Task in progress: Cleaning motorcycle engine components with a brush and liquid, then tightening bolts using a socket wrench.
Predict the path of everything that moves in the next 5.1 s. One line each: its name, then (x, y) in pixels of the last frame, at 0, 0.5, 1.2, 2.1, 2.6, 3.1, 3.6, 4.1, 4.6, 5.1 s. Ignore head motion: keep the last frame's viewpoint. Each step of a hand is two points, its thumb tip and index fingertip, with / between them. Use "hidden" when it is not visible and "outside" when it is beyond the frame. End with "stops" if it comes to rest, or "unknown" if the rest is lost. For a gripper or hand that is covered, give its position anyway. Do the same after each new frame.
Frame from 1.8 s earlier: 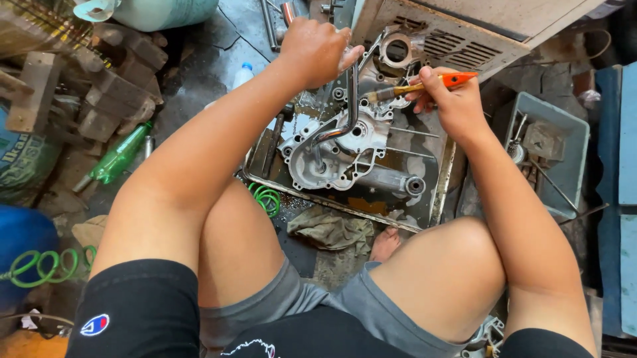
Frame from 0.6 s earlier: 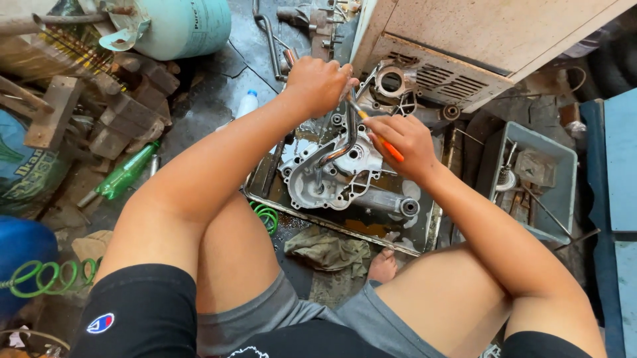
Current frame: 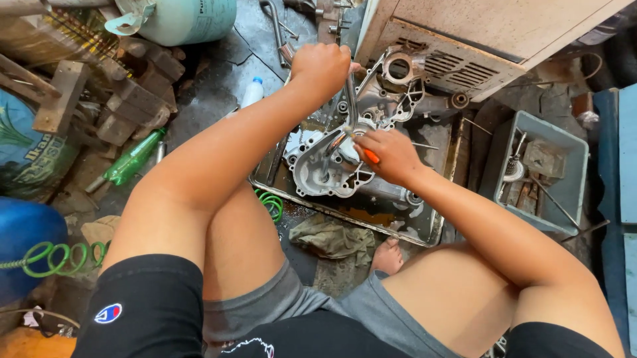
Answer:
bent chrome metal pipe: (351, 101) (359, 111) (342, 120) (346, 105) (345, 110) (327, 83) (325, 67) (297, 86) (298, 88) (298, 93)
orange-handled paintbrush: (362, 150) (359, 137) (379, 130) (354, 132) (371, 127) (409, 109) (436, 101) (378, 114) (367, 108) (371, 106)
left hand: (357, 65)/(335, 64) (363, 77)/(354, 73) (352, 89)/(327, 91) (334, 72)/(336, 69) (352, 73)/(331, 73) (318, 29)/(284, 40) (288, 18)/(264, 22) (254, 41)/(227, 41) (253, 44)/(228, 47) (258, 42)/(230, 52)
right hand: (355, 148)/(351, 142) (349, 136)/(348, 136) (379, 120)/(369, 132) (346, 134)/(344, 138) (364, 126)/(361, 138) (412, 99)/(398, 108) (440, 94)/(423, 101) (378, 107)/(367, 113) (360, 106)/(357, 119) (368, 99)/(358, 111)

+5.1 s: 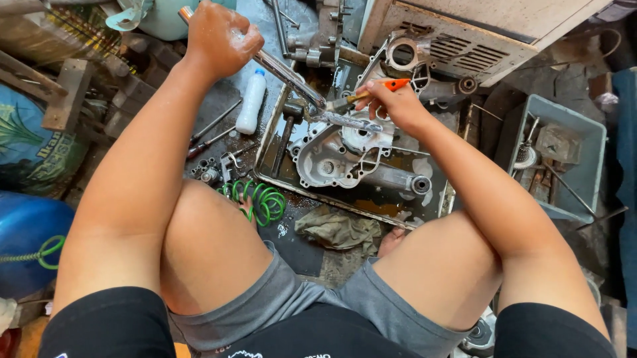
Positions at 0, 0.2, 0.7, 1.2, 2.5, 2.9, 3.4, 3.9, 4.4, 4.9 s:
bent chrome metal pipe: (296, 83) (297, 82) (301, 78) (291, 86) (301, 50) (302, 50) (294, 53) (287, 59) stops
orange-handled paintbrush: (370, 92) (378, 98) (369, 97) (362, 96) (357, 123) (353, 113) (378, 104) (371, 92) (386, 97) (396, 111)
left hand: (252, 31)/(224, 42) (254, 32)/(227, 45) (258, 23)/(228, 41) (258, 39)/(231, 49) (236, 4)/(221, 40) (238, 3)/(220, 39) (247, 33)/(226, 36) (246, 43)/(217, 58) (243, 47)/(216, 58) (241, 50)/(216, 62)
right hand: (367, 86)/(358, 98) (368, 94)/(363, 108) (359, 94)/(359, 111) (360, 91)/(352, 104) (351, 124)/(346, 121) (343, 114)/(337, 110) (376, 101)/(366, 105) (368, 85)/(355, 94) (383, 90)/(374, 102) (382, 108)/(377, 117)

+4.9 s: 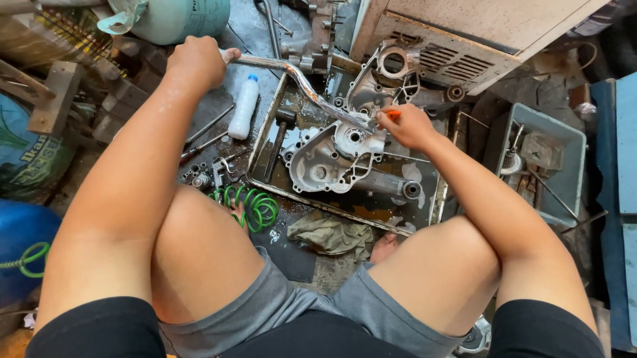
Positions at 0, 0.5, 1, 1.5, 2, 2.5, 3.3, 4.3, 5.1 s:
bent chrome metal pipe: (279, 66) (274, 64) (275, 64) (280, 62) (277, 96) (280, 111) (283, 112) (302, 93) (298, 61)
orange-handled paintbrush: (388, 116) (375, 147) (373, 150) (380, 122) (385, 123) (373, 112) (388, 119) (372, 116) (355, 116)
left hand: (236, 54)/(210, 65) (235, 53)/(206, 67) (234, 53)/(207, 64) (240, 49)/(210, 54) (256, 97)/(213, 73) (261, 76)/(237, 75) (263, 77)/(240, 73) (288, 51)/(260, 52) (257, 30)/(242, 38)
right hand: (374, 113)/(370, 122) (373, 147)/(367, 138) (374, 152)/(361, 144) (377, 121)/(368, 121) (375, 118)/(375, 136) (370, 107)/(363, 121) (382, 117)/(377, 130) (362, 107)/(359, 122) (347, 120)/(341, 118)

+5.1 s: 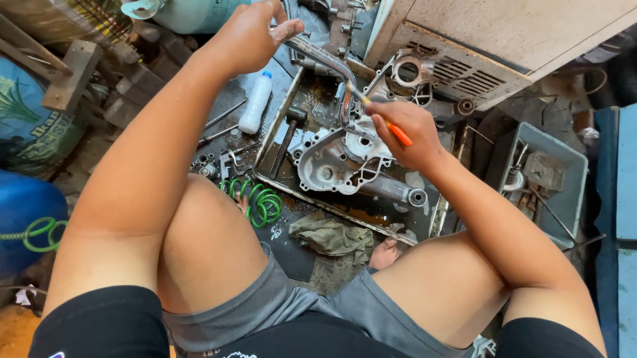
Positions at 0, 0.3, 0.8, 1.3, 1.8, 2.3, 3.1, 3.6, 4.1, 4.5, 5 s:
orange-handled paintbrush: (381, 117) (385, 120) (398, 106) (381, 128) (391, 111) (366, 78) (338, 35) (373, 44) (381, 94) (389, 99) (372, 128)
left hand: (293, 25)/(277, 31) (294, 24)/(277, 33) (293, 23)/(273, 32) (278, 21)/(266, 35) (275, 22)/(259, 38) (278, 20)/(262, 35) (282, 10)/(272, 28) (293, 19)/(281, 28) (299, 18)/(284, 27) (305, 21)/(290, 26) (299, 20)/(269, 39)
right hand: (373, 120)/(366, 117) (382, 111)/(370, 112) (395, 98)/(379, 104) (372, 125)/(362, 121) (389, 105)/(376, 110) (356, 80)/(348, 82) (332, 28)/(323, 40) (360, 37)/(353, 53) (371, 101)/(364, 99) (381, 100)/(369, 102) (365, 122)/(358, 120)

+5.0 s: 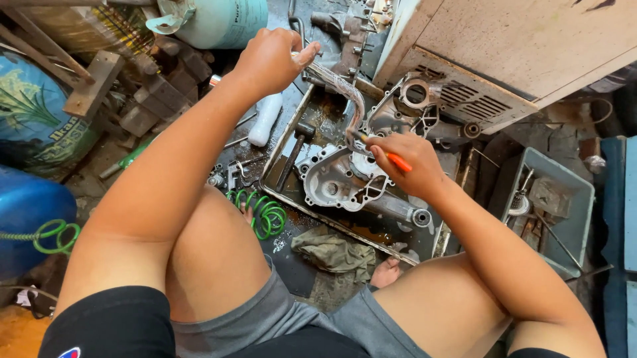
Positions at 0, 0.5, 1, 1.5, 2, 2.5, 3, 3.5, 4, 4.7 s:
bent chrome metal pipe: (342, 87) (341, 83) (314, 134) (293, 147) (295, 145) (291, 147) (293, 148) (293, 146) (297, 147) (299, 148)
orange-handled paintbrush: (382, 151) (378, 147) (384, 130) (354, 135) (361, 131) (365, 132) (376, 132) (383, 138) (402, 138) (404, 144)
left hand: (317, 46)/(287, 63) (304, 44)/(282, 65) (305, 143)/(276, 109) (290, 161)/(261, 128) (288, 152)/(260, 123) (283, 152)/(258, 125) (282, 153)/(258, 125) (282, 153)/(256, 125) (281, 149)/(267, 128) (281, 152)/(266, 128)
right hand: (376, 145)/(369, 143) (369, 140)/(365, 138) (390, 115)/(373, 127) (357, 127)/(342, 140) (355, 124)/(347, 135) (358, 123)/(355, 140) (367, 128)/(373, 149) (375, 134)/(382, 154) (391, 140)/(392, 153) (399, 141)/(394, 149)

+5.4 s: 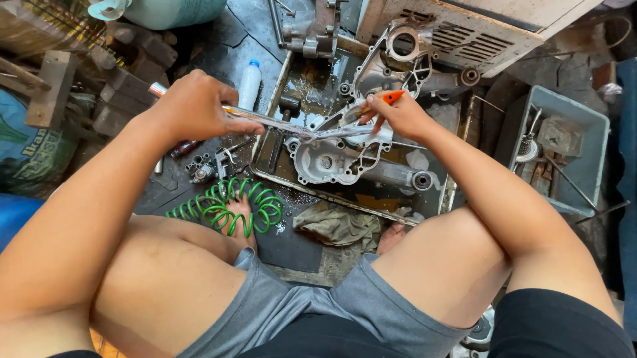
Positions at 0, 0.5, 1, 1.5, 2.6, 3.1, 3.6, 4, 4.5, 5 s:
bent chrome metal pipe: (279, 125) (284, 108) (283, 95) (279, 91) (273, 90) (278, 90) stops
orange-handled paintbrush: (373, 104) (382, 110) (352, 112) (349, 93) (362, 116) (345, 115) (371, 104) (385, 103) (391, 110) (392, 108)
left hand: (256, 129)/(233, 114) (255, 109)/(223, 110) (253, 92)/(208, 101) (251, 88)/(212, 97) (248, 88)/(213, 94) (248, 86)/(215, 100) (247, 87)/(221, 89) (247, 87)/(218, 82) (245, 88)/(218, 82) (245, 89)/(221, 89)
right hand: (369, 102)/(364, 116) (368, 104)/(370, 125) (351, 102)/(344, 118) (344, 87)/(332, 93) (350, 109)/(347, 123) (343, 107)/(343, 125) (367, 96)/(363, 112) (376, 101)/(387, 117) (383, 100)/(386, 121) (384, 100)/(386, 121)

